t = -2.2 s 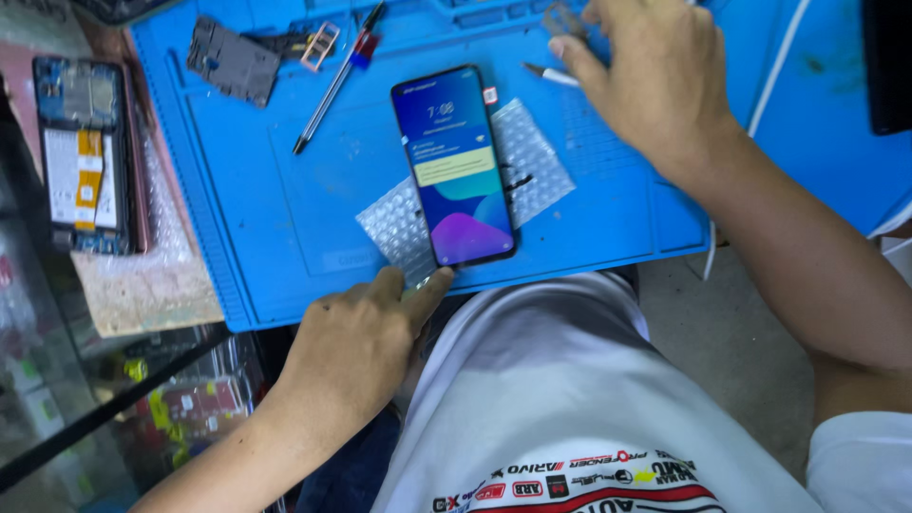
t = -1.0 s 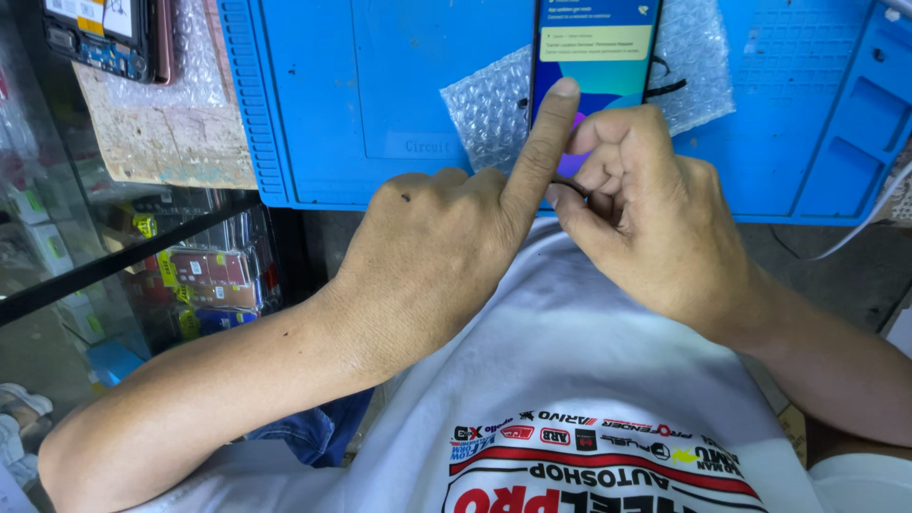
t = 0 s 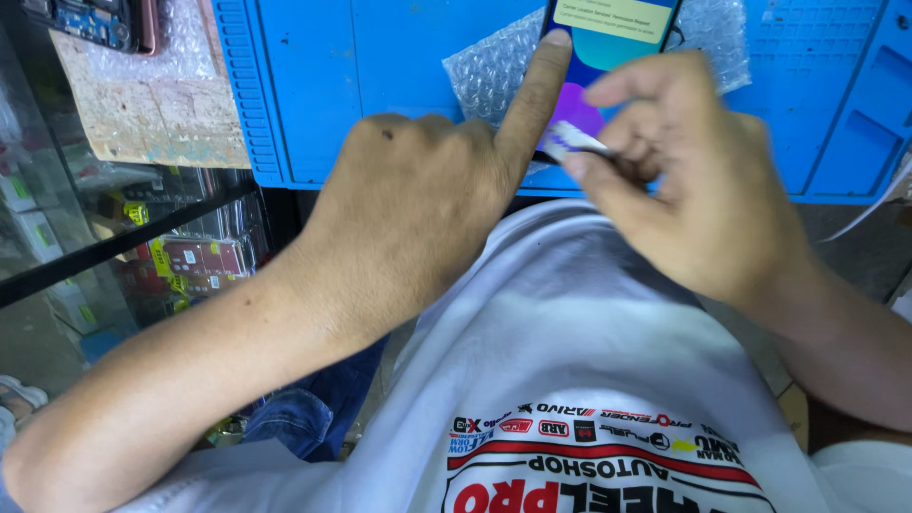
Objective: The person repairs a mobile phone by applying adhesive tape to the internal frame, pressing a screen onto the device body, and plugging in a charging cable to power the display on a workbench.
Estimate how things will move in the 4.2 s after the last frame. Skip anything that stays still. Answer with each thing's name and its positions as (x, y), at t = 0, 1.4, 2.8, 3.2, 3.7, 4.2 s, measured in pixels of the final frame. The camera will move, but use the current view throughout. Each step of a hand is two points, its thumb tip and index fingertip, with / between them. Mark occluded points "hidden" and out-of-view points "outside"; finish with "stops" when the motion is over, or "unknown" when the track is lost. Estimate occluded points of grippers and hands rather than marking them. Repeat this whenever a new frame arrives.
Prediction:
smartphone with lit screen: (606, 40) (628, 46) (764, 58) (792, 101) (737, 109) (775, 126)
razor blade: (577, 138) (857, 31) stops
left hand: (469, 172)/(537, 47) (574, 229)/(570, 117) (817, 167)/(893, 104) (860, 209)/(905, 135) (782, 192)/(845, 114) (762, 225)/(864, 186)
right hand: (581, 167)/(618, 97) (594, 217)/(677, 134) (849, 136)/outside outside (841, 162)/outside (808, 175)/(869, 175)

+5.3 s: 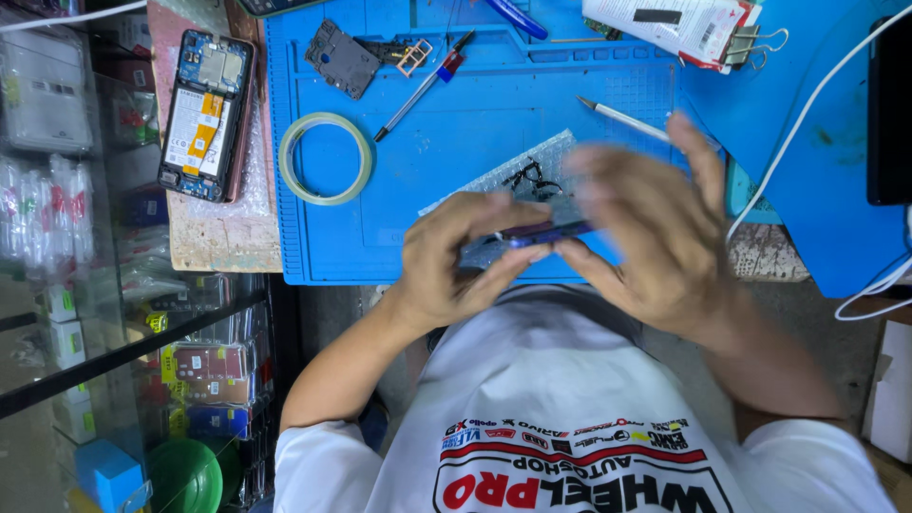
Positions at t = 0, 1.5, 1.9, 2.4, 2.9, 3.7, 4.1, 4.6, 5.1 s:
smartphone with lit screen: (539, 235) (486, 135) (472, 177) stops
roll of clear tape: (325, 158) (325, 158) (325, 158) (283, 165) (425, 299) (486, 346) (488, 340) (481, 322) (451, 364)
left hand: (541, 252)/(510, 203) (488, 224)/(473, 159) (440, 228)/(423, 171) (302, 218)/(295, 197) (371, 329)/(395, 306) (450, 349)/(465, 338) (455, 345)/(469, 334) (482, 384)/(485, 359) (471, 402)/(471, 377)
right hand: (559, 238)/(571, 213) (541, 224)/(534, 195) (552, 216)/(549, 183) (581, 210)/(589, 190) (514, 273)/(511, 220) (536, 348)/(522, 345) (536, 347)/(527, 346) (544, 328)/(541, 294) unknown

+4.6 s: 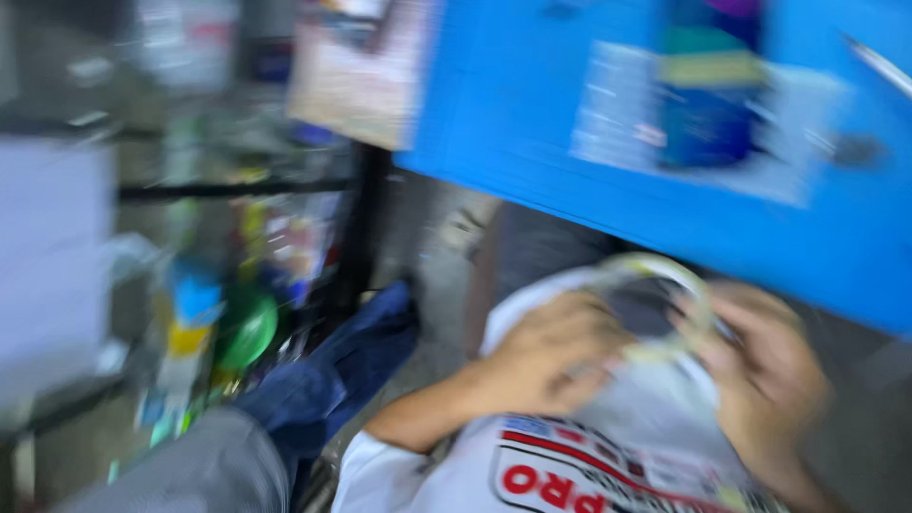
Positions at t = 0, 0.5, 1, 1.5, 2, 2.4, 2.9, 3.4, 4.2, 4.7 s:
smartphone with lit screen: (710, 71) (710, 71) (710, 71) (710, 71) (710, 71) (710, 71) (710, 71) (710, 71) (710, 71) (701, 126)
roll of clear tape: (648, 306) (619, 338) (599, 247) (606, 228) (608, 232) hidden hidden hidden hidden hidden
razor blade: (855, 150) (855, 150) (855, 150) (855, 150) (855, 150) (855, 150) (855, 150) (855, 150) (758, 227) (661, 202)
left hand: (615, 370)/(635, 348) (605, 386)/(622, 362) (560, 276)/(636, 233) (575, 251)/(641, 212) (584, 245)/(640, 208) (582, 242)/(636, 204) (584, 232)/(632, 202) (584, 230)/(648, 194) (615, 224)/(649, 169) (602, 219)/(645, 166)

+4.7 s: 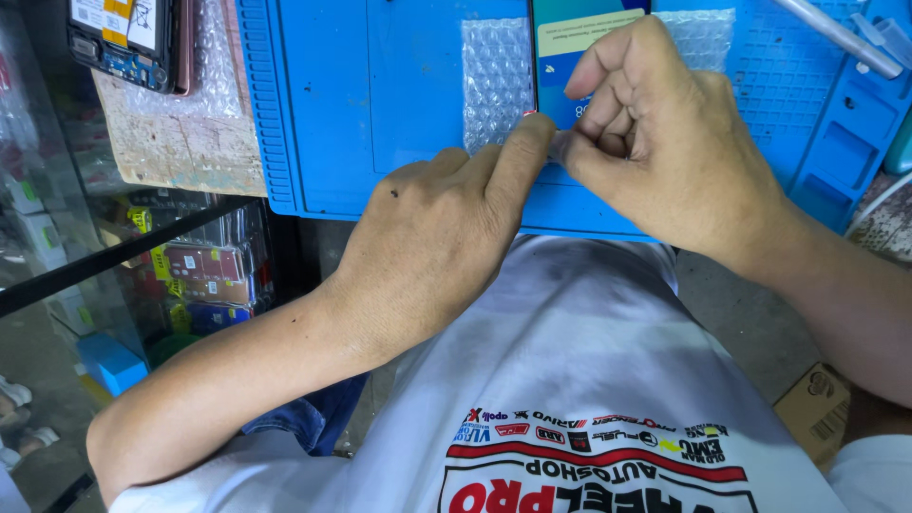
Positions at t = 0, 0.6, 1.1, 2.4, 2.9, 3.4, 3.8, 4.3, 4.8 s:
smartphone with lit screen: (577, 40) (562, 45) (559, 58) (599, 17) (615, 38) (737, 16) (697, 171) (694, 169) (684, 175)
razor blade: (560, 145) (546, 131) (534, 119) (782, 23) stops
left hand: (500, 193)/(525, 120) (504, 192)/(532, 129) (510, 199)/(544, 124) (567, 195)/(595, 68) (608, 182)/(645, 119) (755, 103)/(828, 23) (712, 236)/(749, 187) (727, 253)/(780, 205) (714, 263)/(750, 224)
right hand: (573, 144)/(591, 81) (556, 137)/(575, 67) (551, 123)/(566, 61) (648, 179)/(702, 91) (639, 182)/(724, 130) (767, 90)/(875, 13) (761, 219)/(882, 160) (720, 206)/(784, 179) (729, 205)/(781, 183)

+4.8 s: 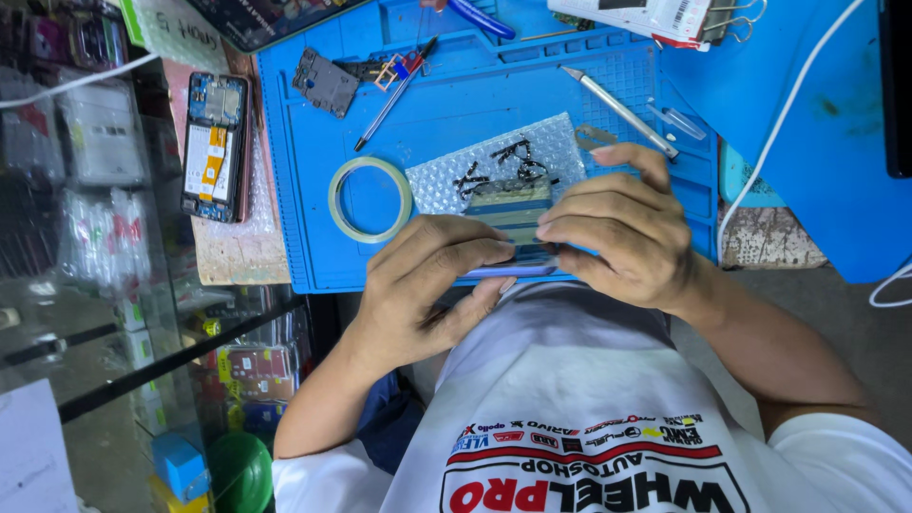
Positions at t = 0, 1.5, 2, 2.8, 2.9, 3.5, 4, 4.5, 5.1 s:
smartphone with lit screen: (510, 235) (521, 246) (521, 232) (523, 220) (524, 220) (545, 209) (558, 178) (475, 136) (481, 149)
roll of clear tape: (369, 200) (369, 200) (369, 200) (369, 200) (369, 200) (369, 200) (369, 200) (369, 200) (326, 186)
left hand: (510, 280)/(503, 251) (511, 313)/(510, 301) (524, 301)/(517, 277) (536, 259)/(519, 251) (537, 259)/(513, 256) (512, 224)/(517, 185) (464, 230)/(459, 213) (411, 188)/(412, 161) (343, 235)/(332, 221)
right hand: (546, 250)/(548, 229) (542, 331)/(539, 295) (537, 308)/(537, 266) (550, 238)/(553, 227) (552, 235)/(553, 232) (566, 229)/(551, 224) (663, 181)/(652, 173) (536, 145)/(518, 139) (576, 231)/(581, 199)

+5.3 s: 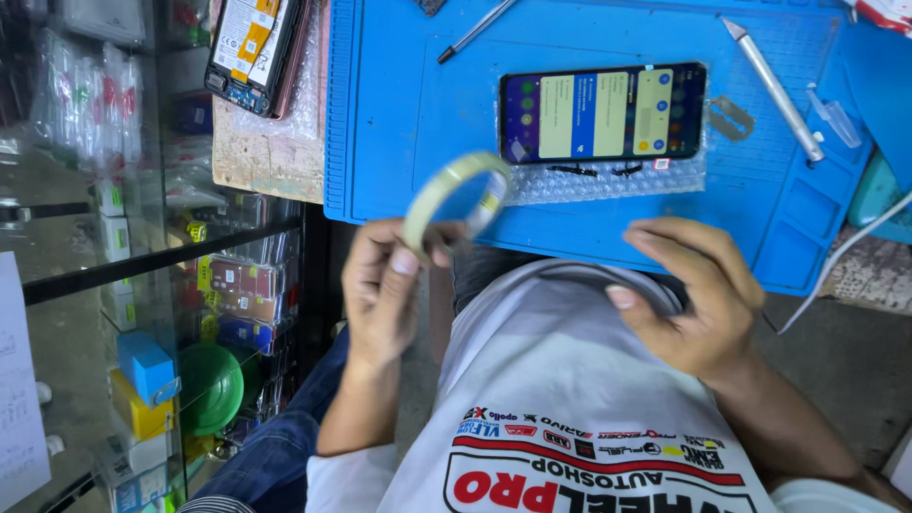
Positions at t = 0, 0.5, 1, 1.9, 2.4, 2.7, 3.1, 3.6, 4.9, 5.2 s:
roll of clear tape: (456, 207) (505, 268) (541, 293) (577, 270) (638, 274) (626, 284) (499, 216) (482, 167) (462, 149) (443, 145)
left hand: (406, 253)/(418, 231) (431, 285)/(459, 273) (469, 282)/(500, 257) (514, 311)/(515, 288) (651, 322)/(640, 302) (609, 329)/(618, 314) (472, 267)/(545, 222) (454, 202)/(503, 158) (451, 190)/(497, 142) (460, 174)/(479, 146)
right hand: (617, 275)/(644, 232) (610, 262)/(623, 211) (608, 310)/(627, 297) (689, 244)/(685, 247) (707, 261)/(692, 258) (722, 282)/(707, 281) (689, 210)/(686, 215) (676, 148)/(680, 158) (665, 136)/(682, 150) (666, 134)/(683, 143)

